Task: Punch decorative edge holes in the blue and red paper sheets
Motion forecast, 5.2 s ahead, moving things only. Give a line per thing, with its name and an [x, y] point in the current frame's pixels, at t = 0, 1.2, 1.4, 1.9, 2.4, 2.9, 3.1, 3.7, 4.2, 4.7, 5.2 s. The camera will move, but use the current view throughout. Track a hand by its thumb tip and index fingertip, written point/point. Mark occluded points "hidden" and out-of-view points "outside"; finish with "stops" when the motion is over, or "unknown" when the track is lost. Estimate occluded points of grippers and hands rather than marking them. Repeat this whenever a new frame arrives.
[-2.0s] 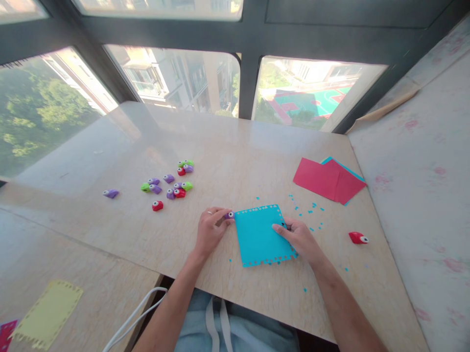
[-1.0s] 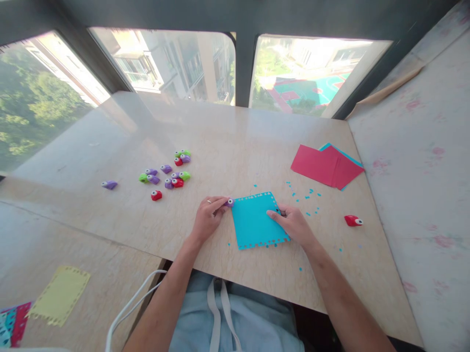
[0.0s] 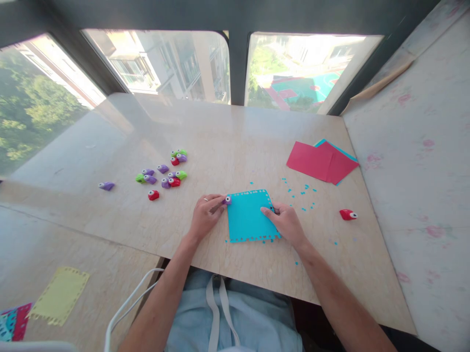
left hand: [225, 205]/[228, 198] [225, 205]/[228, 199] [224, 206]/[228, 199] [232, 195]/[218, 208] [236, 194]/[223, 210] [236, 194]/[223, 210] [236, 194]/[223, 210] [236, 195]/[223, 210] [236, 197]/[223, 208] stops

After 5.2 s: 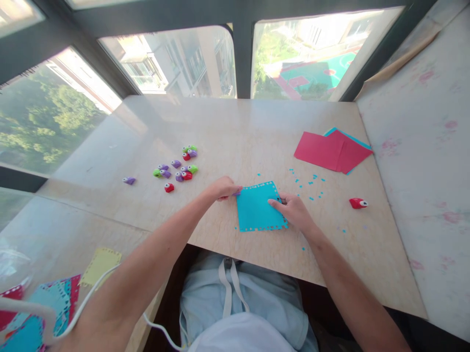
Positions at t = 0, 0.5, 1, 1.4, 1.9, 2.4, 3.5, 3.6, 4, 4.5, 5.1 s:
purple craft punch: [236, 193] [235, 191] [237, 189] [235, 189] [234, 187] [234, 190] [342, 203] [352, 208] [354, 217] stops
left hand: [243, 190]/[233, 195] [243, 186]/[229, 190] [231, 182]/[222, 185] [240, 194]/[238, 183] [236, 190]/[238, 184] [233, 194]/[237, 184] [338, 207]/[342, 204] [345, 210]/[349, 210] [345, 215]/[348, 218] [347, 212]/[354, 213] [171, 184]/[171, 180]
right hand: [269, 200]/[270, 205] [270, 200]/[271, 204] [270, 200]/[271, 203] [271, 200]/[272, 204] [278, 199]/[278, 204] [279, 199]/[279, 203] unknown

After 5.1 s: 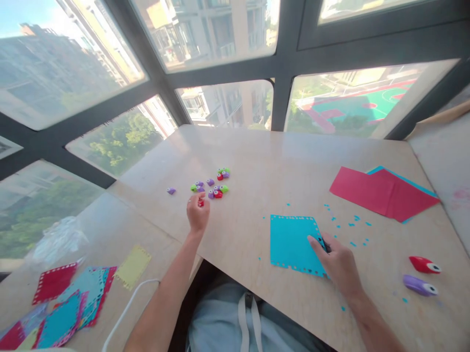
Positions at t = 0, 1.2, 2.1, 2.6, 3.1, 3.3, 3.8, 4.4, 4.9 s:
blue paper sheet with punched edges: [297, 243] [296, 243] [279, 246] [278, 238] [281, 242] stops
red craft punch: [201, 203] [201, 203] [201, 203] [201, 203] [201, 203] [201, 205] [217, 212] [250, 222] [250, 222]
left hand: [206, 199]/[206, 195] [218, 209]/[221, 204] [259, 239]/[261, 241] [245, 231]/[248, 228] [202, 204]/[196, 197] [204, 205]/[204, 200] [220, 213]/[220, 211] [250, 225]/[254, 220] [251, 225]/[253, 220]
right hand: [311, 238]/[316, 247] [309, 235]/[313, 245] [290, 239]/[290, 234] [288, 230]/[292, 226] [290, 234]/[297, 232] [290, 234]/[297, 234] [292, 233]/[294, 233] [296, 230]/[296, 232] [296, 230]/[295, 233]

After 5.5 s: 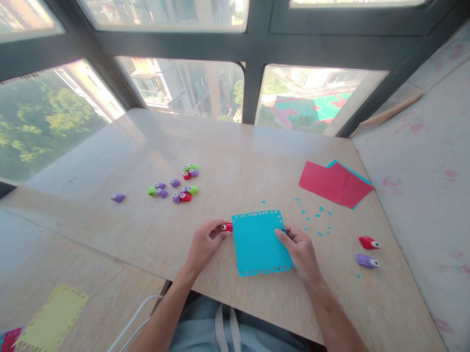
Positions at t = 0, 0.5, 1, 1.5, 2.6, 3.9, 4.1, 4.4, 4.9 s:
left hand: [228, 231]/[230, 225] [228, 232]/[230, 225] [230, 233]/[231, 226] [229, 233]/[231, 225] [229, 233]/[230, 225] [234, 224]/[219, 235] [236, 224]/[223, 235] [237, 228]/[224, 234] [232, 231]/[226, 233]
right hand: [277, 230]/[274, 231] [277, 230]/[274, 232] [277, 230]/[274, 231] [276, 231]/[273, 232] [274, 232]/[271, 233] [269, 236]/[267, 233] stops

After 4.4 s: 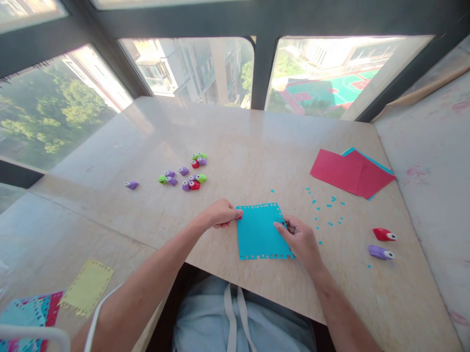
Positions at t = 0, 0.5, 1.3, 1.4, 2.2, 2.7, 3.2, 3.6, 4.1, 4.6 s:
blue paper sheet with punched edges: [264, 231] [264, 230] [263, 231] [264, 231] [266, 229] [268, 228] [271, 228] [278, 242] [273, 242] [269, 243]
red craft punch: [239, 215] [239, 215] [237, 215] [237, 215] [236, 211] [235, 210] [235, 216] [237, 218] [257, 220] [402, 300]
left hand: [244, 215]/[232, 220] [240, 218]/[234, 219] [242, 209]/[232, 218] [239, 203]/[229, 214] [233, 216]/[239, 212] [230, 213]/[238, 211] [234, 221]/[239, 218] [238, 223]/[241, 220] [260, 227]/[261, 222] [387, 294]/[386, 293]
right hand: [276, 223]/[275, 222] [277, 222]/[274, 221] [279, 223]/[276, 224] [279, 223]/[276, 224] [282, 222]/[281, 225] [284, 222]/[283, 223] [287, 221]/[286, 222] [298, 236]/[296, 238] [291, 234]/[289, 235] [289, 235]/[285, 235]

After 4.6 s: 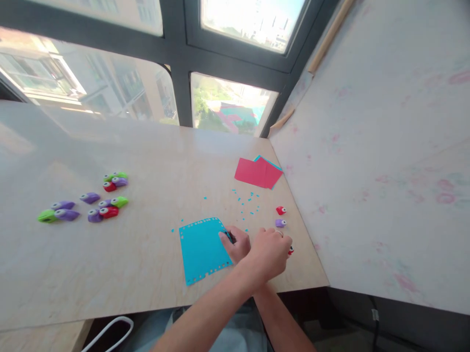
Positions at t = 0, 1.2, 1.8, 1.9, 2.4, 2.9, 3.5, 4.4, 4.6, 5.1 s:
blue paper sheet with punched edges: [205, 248] [198, 248] [209, 250] [209, 250] [211, 249] [209, 244] stops
purple craft punch: [93, 218] [93, 218] [93, 218] [93, 218] [86, 224] [159, 238] [175, 238] stops
left hand: [283, 252]/[284, 251] [243, 227]/[247, 219] [90, 227]/[84, 221] [93, 226]/[80, 216] [95, 223]/[93, 214] [155, 243]/[164, 231] [171, 242]/[183, 234] [176, 240]/[184, 232] stops

